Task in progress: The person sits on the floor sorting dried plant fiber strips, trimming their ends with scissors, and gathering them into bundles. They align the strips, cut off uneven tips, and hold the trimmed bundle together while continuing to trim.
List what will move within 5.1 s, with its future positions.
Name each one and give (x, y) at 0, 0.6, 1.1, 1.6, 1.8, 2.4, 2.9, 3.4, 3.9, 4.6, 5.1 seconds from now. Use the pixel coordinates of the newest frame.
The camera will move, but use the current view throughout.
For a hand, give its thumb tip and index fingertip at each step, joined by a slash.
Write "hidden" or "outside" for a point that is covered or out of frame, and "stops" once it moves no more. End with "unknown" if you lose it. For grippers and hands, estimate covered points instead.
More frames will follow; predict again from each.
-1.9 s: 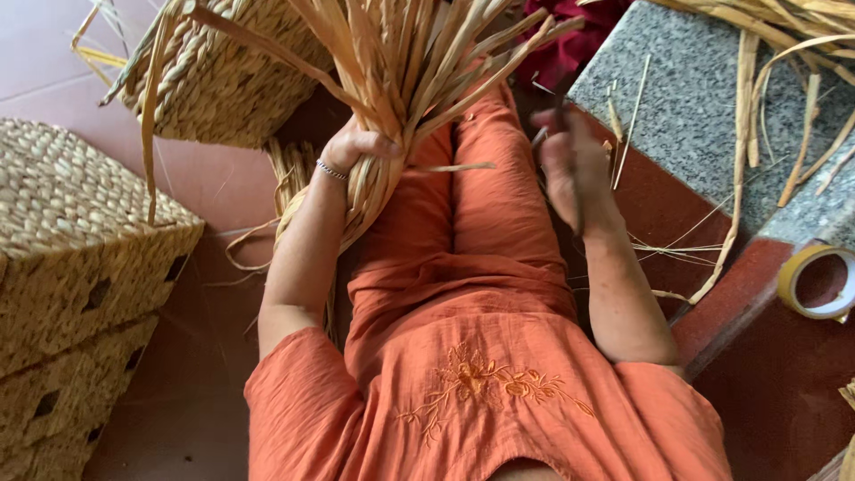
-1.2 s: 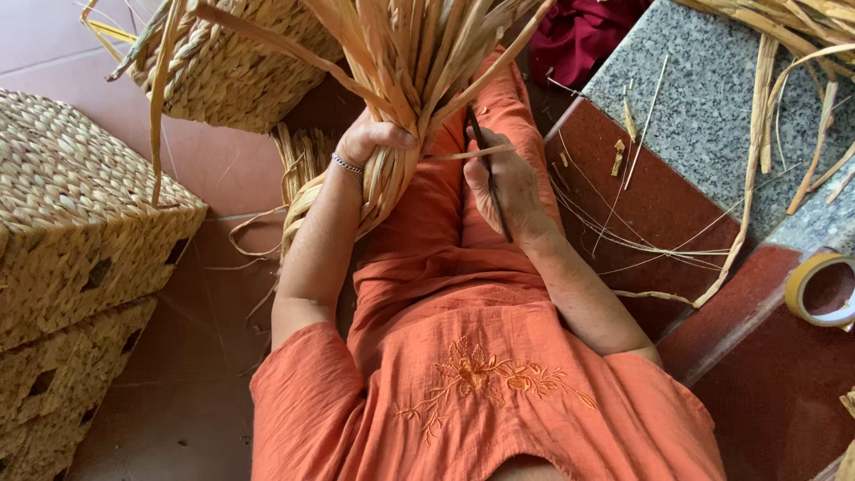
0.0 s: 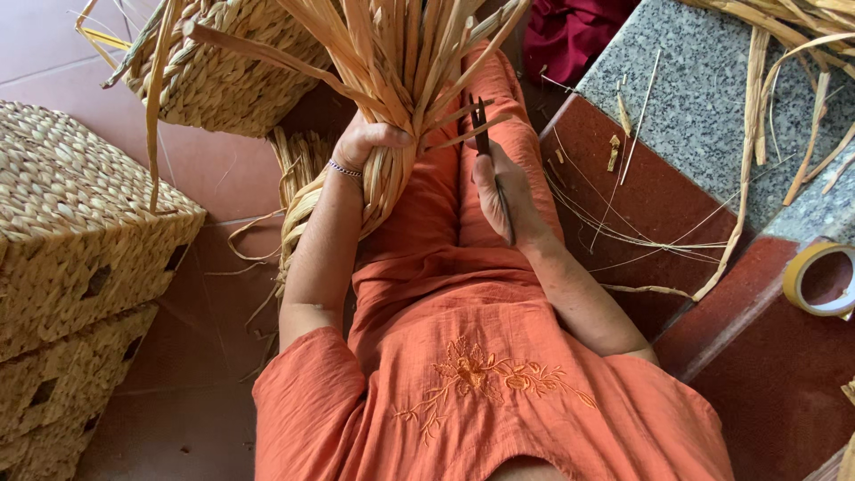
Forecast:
black metal scissors: (485, 150) (500, 147) (526, 170) (564, 151) (576, 156) (610, 118) (621, 92) (620, 150) (578, 185) hidden hidden
large bundle of long dried fiber strips: (393, 134) (397, 135) (403, 135) (405, 133) (413, 133) (431, 148) (430, 158) (439, 148) (448, 144) (487, 195) (571, 231)
left hand: (397, 138)/(411, 99) (403, 134)/(413, 93) (413, 136)/(423, 97) (418, 137)/(424, 97) (427, 135)/(435, 93) (452, 156)/(457, 125) (455, 163)/(459, 138) (468, 151)/(466, 123) (460, 139)/(454, 92) (517, 207)/(543, 143) (557, 281)/(593, 200)
right hand: (482, 160)/(471, 141) (500, 160)/(478, 159) (499, 178)/(523, 131) (554, 156)/(546, 151) (563, 155)/(580, 144) (582, 124)/(601, 92) (592, 99)/(617, 85) (605, 146)/(616, 138) (569, 214)/(594, 178) (417, 261)/(413, 220) (535, 246)/(548, 208)

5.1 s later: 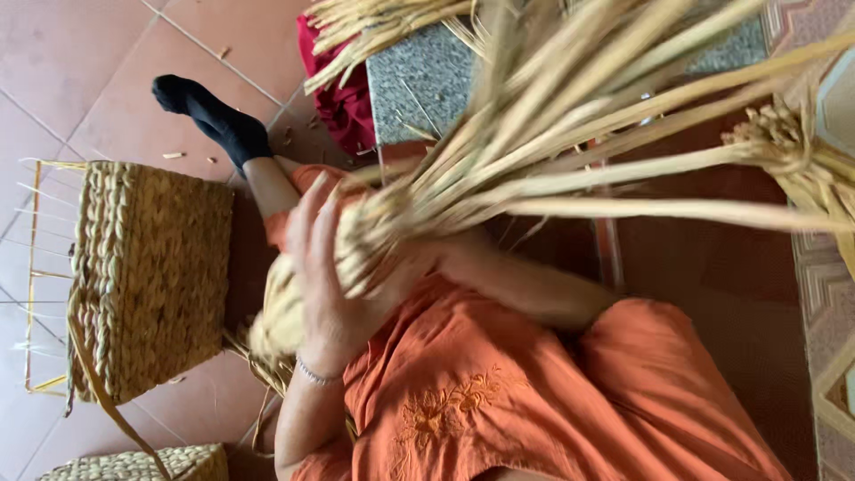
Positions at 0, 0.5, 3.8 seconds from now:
large bundle of long dried fiber strips: (401, 220) (754, 116) hidden
left hand: (412, 263)/(333, 196) (366, 269)/(337, 230) (400, 167)/(408, 157)
right hand: (408, 250)/(398, 217) outside outside

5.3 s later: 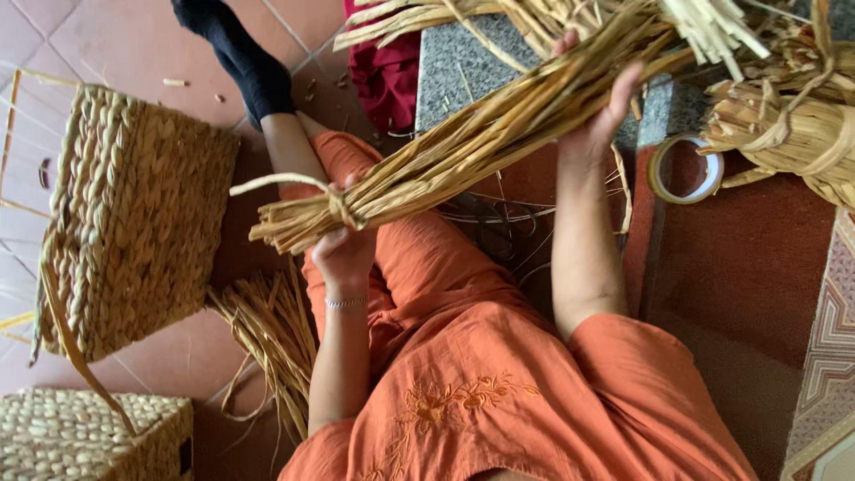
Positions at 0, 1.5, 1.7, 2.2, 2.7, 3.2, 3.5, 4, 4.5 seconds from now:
tied bundle of dried fiber strips: (488, 134) (483, 156) (465, 135) (431, 161) (417, 166) (435, 190) (438, 189) (435, 189) (430, 190)
left hand: (346, 233)/(337, 186) (349, 207)/(345, 184) (349, 182)/(341, 154) (368, 186)/(356, 146) (311, 192)/(336, 154) (342, 213)/(356, 205) (368, 231)/(378, 245) (373, 237)/(381, 246) (351, 235)/(352, 230)

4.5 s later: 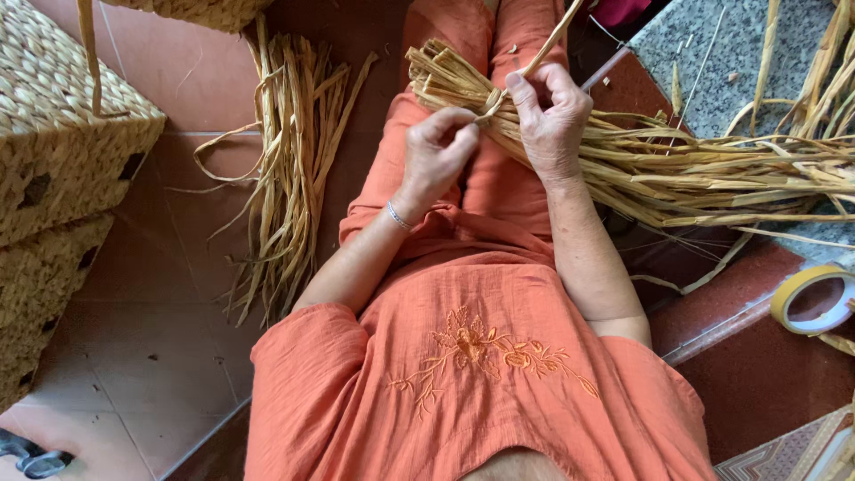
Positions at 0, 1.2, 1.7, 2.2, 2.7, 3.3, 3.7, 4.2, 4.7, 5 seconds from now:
black metal scissors: hidden hidden hidden hidden (587, 204) (616, 178) (552, 180) (531, 174) (654, 134) (647, 135)
tied bundle of dried fiber strips: (594, 158) (589, 149) (589, 155) (579, 179) (549, 273) (540, 240) (542, 236) (545, 239) (551, 226) (549, 215)
left hand: (475, 128)/(480, 125) (469, 145)/(472, 156) (435, 132)/(459, 118) (478, 138)/(495, 129) (464, 165)/(470, 163) (479, 141)/(474, 129) (486, 136)/(468, 125) (494, 143)/(475, 143) (467, 197)/(462, 181) (481, 158)/(486, 152)
right hand: (510, 72)/(520, 83) (506, 60)/(517, 76) (541, 71)/(547, 63) (593, 164)/(599, 176) (583, 246)/(585, 246) (612, 200)/(638, 185) (530, 215)/(560, 151) (512, 195)/(528, 148) (640, 156)/(666, 125) (639, 166)/(670, 126)

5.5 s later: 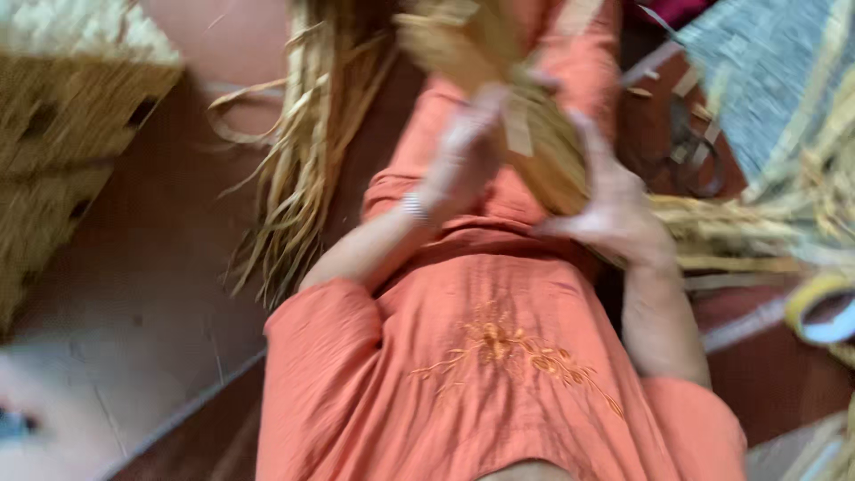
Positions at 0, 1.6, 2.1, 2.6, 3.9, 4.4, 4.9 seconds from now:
left hand: (486, 97)/(497, 74) (552, 115)/(563, 119) (541, 107)/(556, 106) (533, 109)/(549, 107) (534, 82)/(551, 85) (533, 79)/(550, 81) (541, 76)/(558, 79)

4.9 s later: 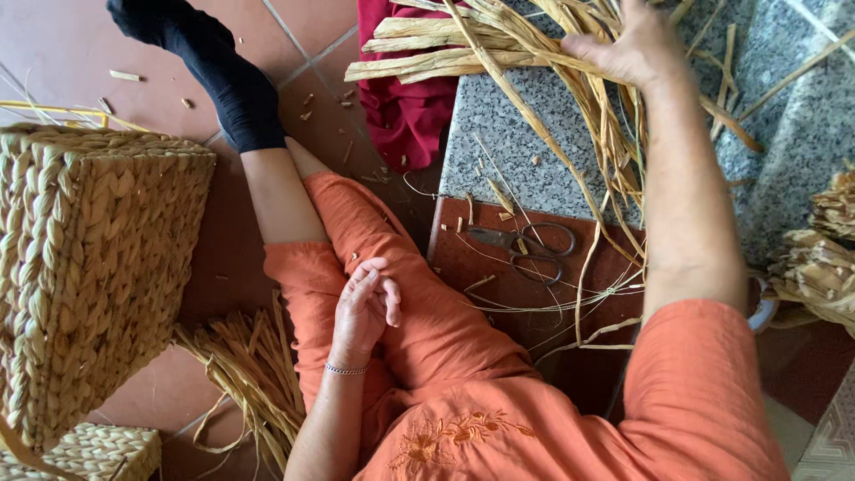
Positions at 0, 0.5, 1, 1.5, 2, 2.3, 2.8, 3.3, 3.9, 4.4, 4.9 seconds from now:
loose bunch of short dried fiber strips: (574, 53) (566, 72) (703, 42) (474, 222) (453, 227) (440, 229) (422, 300) (415, 320) (411, 323) (413, 312) (419, 294)
left hand: (369, 272)/(383, 262) (364, 268)/(376, 259) (394, 267)/(404, 254) (459, 196)/(463, 182) (449, 214)/(444, 194) (440, 220)/(435, 207) (436, 306)/(431, 261) (427, 318)/(414, 292) (423, 319)/(416, 295) (427, 309)/(423, 287) (427, 288)/(423, 270)
right hand: (561, 40)/outside (533, 84)/(573, 21) (679, 47)/outside (491, 264)/(496, 226) (542, 210)/(543, 226) (632, 145)/(623, 173) (537, 182)/(539, 193) (540, 174)/(541, 188) (588, 131)/(587, 139) unknown

